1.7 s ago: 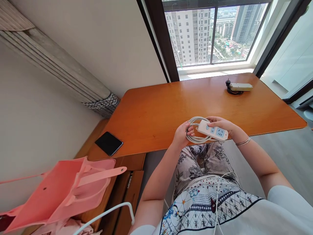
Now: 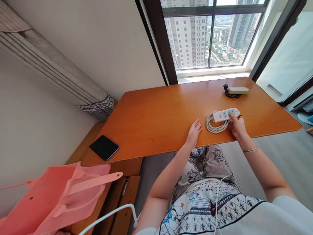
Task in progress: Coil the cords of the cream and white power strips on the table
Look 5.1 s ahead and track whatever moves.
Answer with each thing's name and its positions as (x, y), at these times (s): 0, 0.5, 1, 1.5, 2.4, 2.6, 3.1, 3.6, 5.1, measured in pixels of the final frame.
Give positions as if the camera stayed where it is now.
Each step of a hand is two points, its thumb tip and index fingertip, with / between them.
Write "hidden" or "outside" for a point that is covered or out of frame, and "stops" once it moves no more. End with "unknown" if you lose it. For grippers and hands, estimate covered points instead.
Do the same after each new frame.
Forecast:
white power strip with white cord: (225, 115) (253, 105) stops
left hand: (200, 123)/(199, 121) (199, 127)/(198, 126) (200, 129)/(199, 128) (200, 129)/(200, 129) (200, 129)/(200, 129) (199, 129)/(199, 129) (201, 129)/(200, 129) (186, 113)/(187, 110) (186, 115)/(188, 114)
right hand: (229, 112)/(233, 113) (257, 104)/(258, 104) (256, 105)/(266, 107) (243, 109)/(247, 108) (215, 121)/(214, 115) (201, 122)/(199, 115) (200, 118)/(199, 114) (200, 119)/(198, 116) (200, 121)/(198, 116)

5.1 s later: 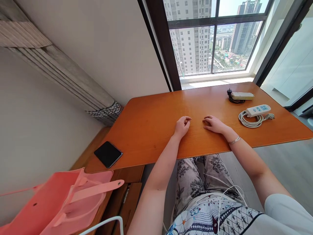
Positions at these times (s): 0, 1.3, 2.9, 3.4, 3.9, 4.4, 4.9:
white power strip with white cord: (258, 110) (258, 110) (257, 110) (228, 116) (221, 112) (261, 106) (273, 106)
left hand: (189, 121)/(191, 120) (189, 121)/(191, 121) (191, 123)/(193, 123) (193, 123)/(194, 121) (194, 124)/(193, 118) (150, 111)/(153, 110) unknown
right hand: (204, 127)/(202, 122) (203, 127)/(202, 122) (250, 115)/(245, 107) (219, 109)/(222, 105) (216, 99)/(217, 98) (259, 93)/(265, 94) (264, 109)/(272, 102)

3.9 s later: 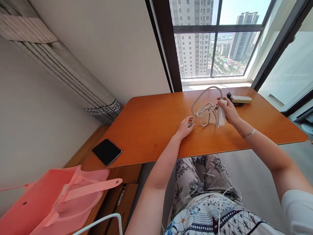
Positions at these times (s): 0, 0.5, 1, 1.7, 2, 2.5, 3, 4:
white power strip with white cord: (221, 114) (259, 109) (270, 110) (259, 109) (277, 116) (279, 114) (273, 116) (273, 116)
cream power strip with black cord: (241, 99) (241, 99) (241, 99) (241, 99) (241, 99) (241, 99) (241, 99) (225, 102)
left hand: (194, 125)/(194, 119) (152, 110)/(155, 110) unknown
right hand: (217, 100)/(218, 100) (257, 97)/(263, 98) (261, 113)/(269, 106) (252, 111)/(254, 104) (257, 113)/(256, 108) (266, 116)/(261, 114) (252, 111)/(250, 107) (225, 92)/(222, 97)

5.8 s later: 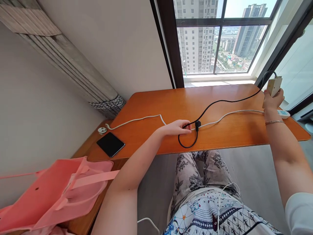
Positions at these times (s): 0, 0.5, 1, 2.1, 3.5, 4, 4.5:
white power strip with white cord: (280, 114) (280, 114) (280, 114) (279, 115) (220, 118) (214, 115) (198, 112)
cream power strip with black cord: (273, 87) (280, 104) (275, 109) (284, 110) (231, 125) (208, 127) (191, 126)
left hand: (193, 133)/(189, 131) (135, 88)/(133, 87) (155, 115)/(156, 114) (182, 117)/(184, 107) (220, 109)/(213, 101) (201, 102)/(202, 104) (189, 104)/(187, 104)
right hand: (266, 90)/(276, 87) (277, 109)/(284, 101) (275, 108)/(275, 105) (221, 112)/(217, 113) outside/(243, 13) (255, 7)/(265, 5) unknown

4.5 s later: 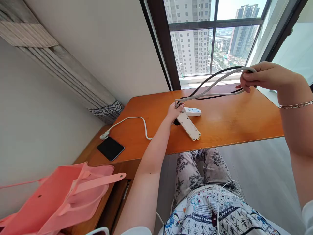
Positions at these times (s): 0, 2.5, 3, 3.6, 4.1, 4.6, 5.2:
white power strip with white cord: (192, 112) (228, 118) (220, 126) (211, 122) (210, 119) (220, 123) (203, 110)
cream power strip with black cord: (188, 126) (206, 145) (205, 144) (197, 138) (199, 139) (208, 145) (207, 127)
left hand: (186, 105)/(184, 105) (194, 104)/(194, 112) (201, 114)/(199, 120) (200, 114)/(200, 119) (206, 118)/(204, 122) (217, 127)/(216, 132) (198, 98)/(194, 103)

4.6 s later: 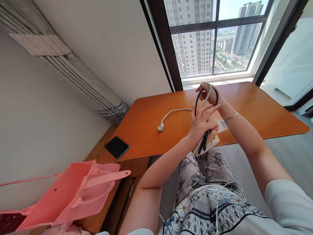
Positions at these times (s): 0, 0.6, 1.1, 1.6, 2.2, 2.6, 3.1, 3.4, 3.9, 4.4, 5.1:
white power strip with white cord: (219, 123) (202, 110) (202, 112) (200, 112) (199, 113) (199, 113) (200, 115) (199, 115) (199, 117) (201, 114) (196, 128)
cream power strip with black cord: (207, 144) (206, 127) (207, 137) (208, 139) (207, 136) (210, 131) (210, 129) (207, 124) (203, 121) (215, 131) (217, 125)
left hand: (216, 127)/(215, 132) (198, 99)/(194, 103) (190, 103)/(188, 107) unknown
right hand: (196, 81)/(198, 91) (204, 106)/(196, 100) (197, 117)/(191, 111) (193, 120)/(190, 113) (197, 119)/(195, 110) (203, 114)/(200, 108) (204, 110)/(205, 106) (204, 108)/(203, 106) (205, 112)/(200, 109) (199, 115)/(200, 114) (200, 93)/(203, 96)

